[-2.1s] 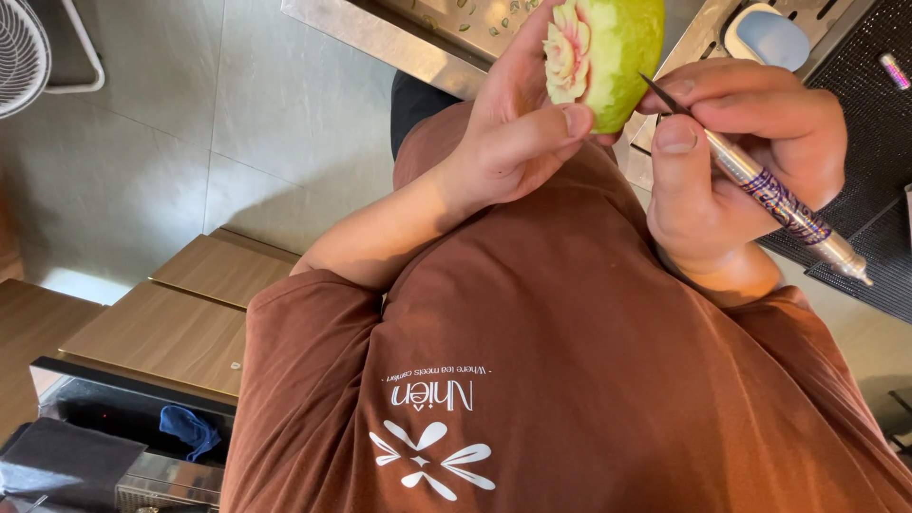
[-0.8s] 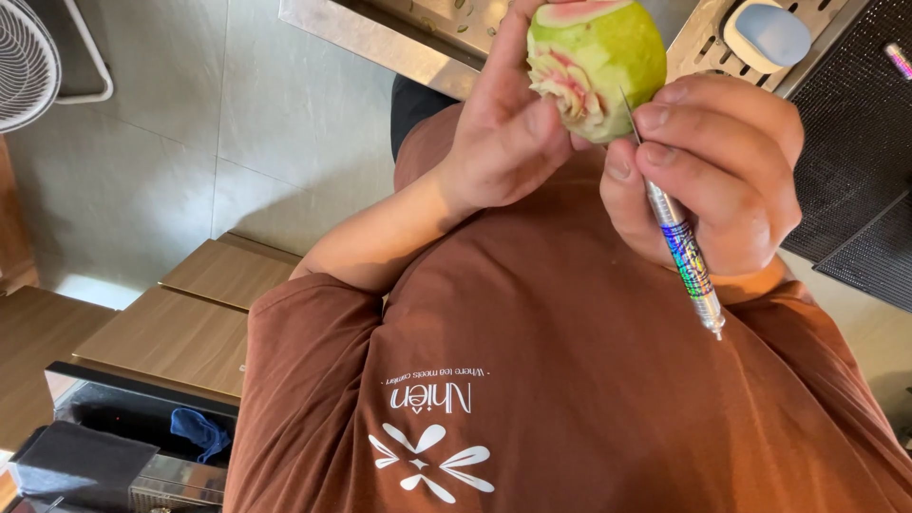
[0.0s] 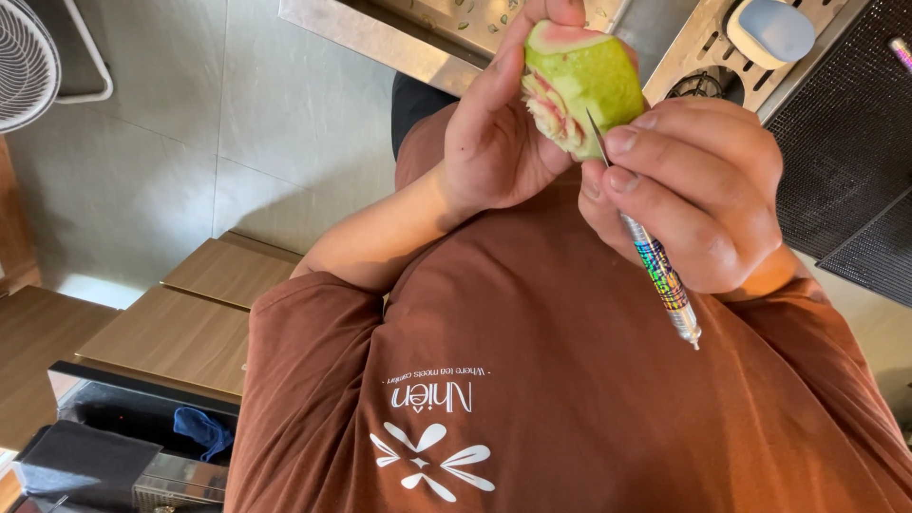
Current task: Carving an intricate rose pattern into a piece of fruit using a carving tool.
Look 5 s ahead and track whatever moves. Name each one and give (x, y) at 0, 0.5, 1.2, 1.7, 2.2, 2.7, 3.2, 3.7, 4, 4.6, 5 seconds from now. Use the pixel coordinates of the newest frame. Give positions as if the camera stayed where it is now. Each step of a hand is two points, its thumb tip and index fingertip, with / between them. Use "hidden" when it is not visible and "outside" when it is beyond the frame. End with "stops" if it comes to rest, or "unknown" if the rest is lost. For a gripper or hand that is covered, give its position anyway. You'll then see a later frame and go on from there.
green guava with carved rose: (584, 87) (582, 91) (586, 91) (582, 91) (571, 105) (583, 108) stops
silver carving knife with iridescent handle: (643, 237) (649, 239) (647, 229) (636, 234) (632, 258) (770, 227) (712, 251) (702, 246) (695, 244) (670, 244) (764, 227)
left hand: (508, 55)/(557, 48) (505, 58)/(557, 52) (515, 84)/(562, 47) (510, 61)/(565, 46) (504, 64)/(566, 49) (514, 52)/(581, 42) (518, 81)/(579, 55) (530, 96)/(582, 51) (532, 92)/(579, 46) (522, 98)/(569, 52) (511, 78)/(576, 31)
right hand: (580, 154)/(619, 172) (581, 153)/(620, 177) (589, 143)/(626, 165) (572, 141)/(607, 158) (562, 177)/(604, 197) (673, 175)/(743, 162) (622, 166)/(679, 177) (613, 158)/(667, 169) (608, 154)/(664, 166) (608, 155)/(655, 178) (660, 162)/(715, 154)

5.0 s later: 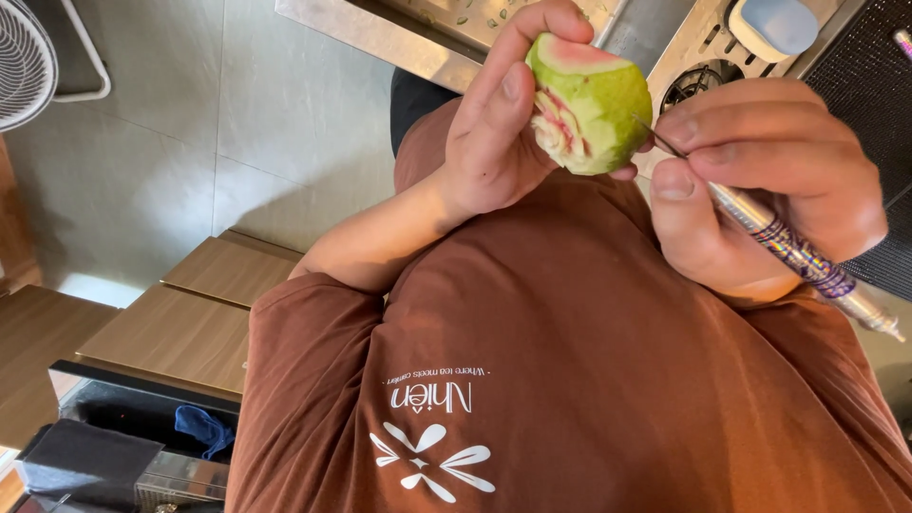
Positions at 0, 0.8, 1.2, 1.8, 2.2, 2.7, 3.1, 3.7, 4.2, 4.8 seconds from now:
green guava with carved rose: (589, 103) (591, 104) (588, 100) (586, 90) (583, 75) (574, 62) (578, 77) (580, 77) (578, 73) (571, 67)
silver carving knife with iridescent handle: (767, 228) (737, 233) (734, 233) (724, 230) (708, 225) (690, 227) (650, 213) (645, 205) (643, 203) (648, 209)
left hand: (510, 76)/(577, 26) (516, 73)/(583, 39) (519, 73)/(581, 34) (511, 67)/(571, 36) (495, 52)/(558, 24) (489, 45)/(544, 12) (501, 64)/(546, 35) (506, 66)/(550, 33) (499, 67)/(545, 36) (490, 52)/(535, 16)
right hand: (662, 160)/(718, 153) (631, 155)/(683, 150) (625, 146)/(678, 147) (630, 147)/(681, 145) (619, 120)/(670, 132) (616, 144)/(670, 154) (585, 129)/(629, 147) (601, 121)/(619, 138) (598, 119)/(616, 130) (599, 115)/(621, 136)

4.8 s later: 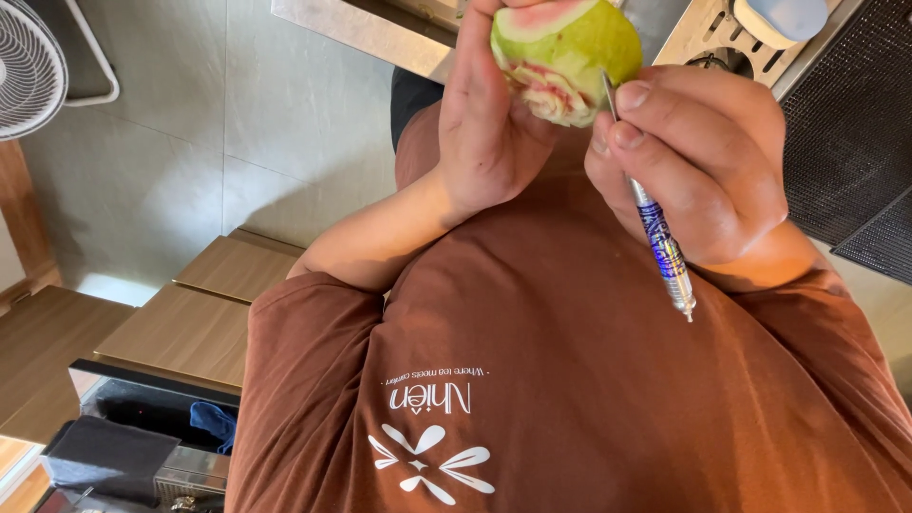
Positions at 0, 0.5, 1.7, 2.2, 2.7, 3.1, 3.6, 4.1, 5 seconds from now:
green guava with carved rose: (566, 58) (558, 48) (574, 54) (574, 54) (573, 52) (571, 51) (574, 51) (575, 53) (586, 40)
silver carving knife with iridescent handle: (646, 202) (634, 193) (645, 195) (639, 192) (642, 191) (649, 194) (667, 196) (676, 199) (695, 188)
left hand: (482, 45)/(529, 7) (497, 52)/outside (492, 26)/(559, 13) (492, 30)/(545, 28) (483, 20)/(555, 30) (480, 19)/(563, 33) (485, 13)/(592, 26) (488, 5)/(597, 29) outside/(621, 16)
right hand: (594, 106)/(616, 128) (583, 107)/(612, 125) (586, 114)/(625, 132) (585, 106)/(619, 126) (591, 99)/(622, 122) (598, 98)/(630, 116) (610, 116)/(641, 120) (616, 103)/(651, 121) (629, 98)/(661, 114)

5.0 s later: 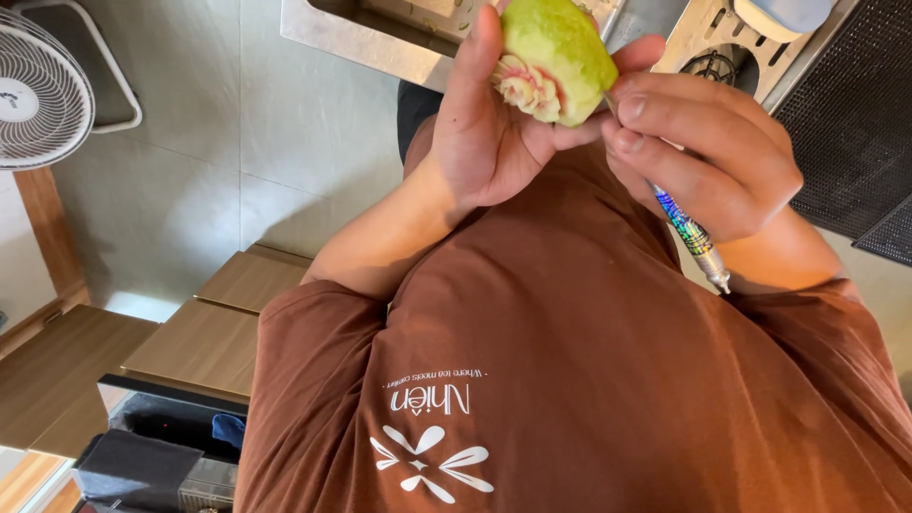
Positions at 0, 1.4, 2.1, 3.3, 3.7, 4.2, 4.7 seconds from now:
green guava with carved rose: (553, 58) (571, 82) (564, 99) (557, 77) (556, 77) (528, 51) (507, 41)
silver carving knife with iridescent handle: (664, 197) (767, 156) (758, 87) (760, 78) (762, 71) (775, 80) (805, 74)
left hand: (478, 14)/(585, 34) (504, 66)/(563, 51) (503, 83)/(562, 58) (477, 55)/(542, 44) (470, 56)/(540, 45) (436, 31)/(509, 7) (426, 4)/outside
right hand: (598, 112)/(625, 127) (636, 121)/(673, 104) (645, 96)/(676, 78) (651, 98)/(677, 68) (655, 85)/(680, 54) (669, 112)/(682, 88) outside

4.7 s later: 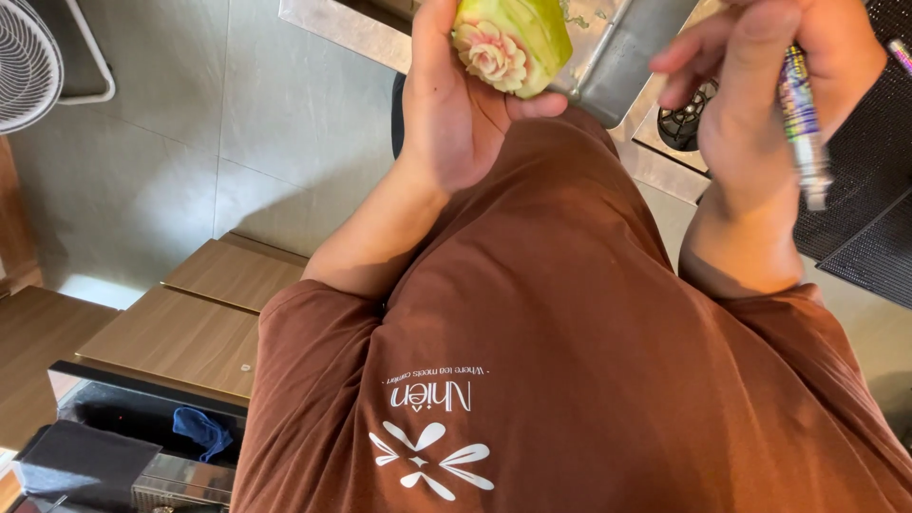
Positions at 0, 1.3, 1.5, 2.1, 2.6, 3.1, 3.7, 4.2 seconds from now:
green guava with carved rose: (512, 43) (516, 68) (534, 75) (550, 105) (555, 114) (554, 112) (556, 102) (556, 97)
silver carving knife with iridescent handle: (795, 97) (807, 38) (791, 52) (748, 103) (732, 112) stops
left hand: outside (443, 1)/(508, 3) (461, 3)/(519, 27) (500, 29)/(548, 57) (524, 34)/(559, 64) (523, 33)/(556, 58) (522, 26)/(553, 59) (509, 20)/(556, 30)
right hand: (758, 19)/(727, 3) (803, 28)/(750, 57) (740, 60)/(722, 59) (666, 104)/(686, 65) (638, 111)/(663, 84) (638, 106)/(667, 87) (632, 98)/(662, 90) (634, 90)/(661, 85)

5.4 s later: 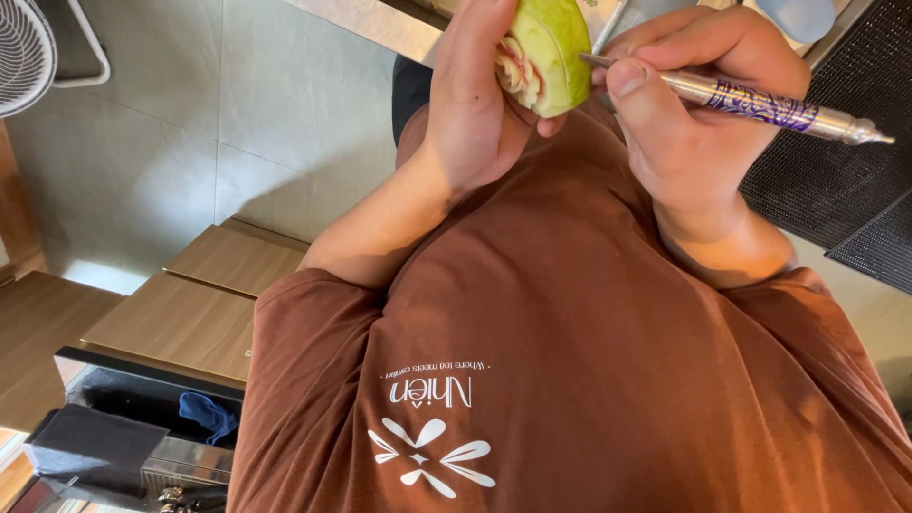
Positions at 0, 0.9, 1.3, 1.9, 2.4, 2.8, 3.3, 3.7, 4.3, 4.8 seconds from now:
green guava with carved rose: (543, 54) (541, 51) (536, 48) (531, 46) (542, 43) (535, 40) (536, 39) (536, 39) (533, 37) (540, 41)
silver carving knife with iridescent handle: (734, 98) (722, 101) (712, 107) (709, 112) (728, 104) (711, 107) (711, 112) (704, 103) (687, 139) (672, 156)
left hand: outside/(549, 26) outside/(556, 28) outside/(559, 18) outside/(547, 5) (494, 8)/outside (477, 6)/outside outside (484, 7)/outside (487, 24)/outside (500, 24)/outside
right hand: (621, 66)/(651, 67) (620, 60)/(648, 70) (615, 71)/(646, 63) (615, 78)/(645, 70) (629, 66)/(657, 66) (615, 76)/(648, 68) (623, 82)/(655, 70) (630, 82)/(654, 66) (618, 84)/(663, 72) (597, 92)/(642, 86)

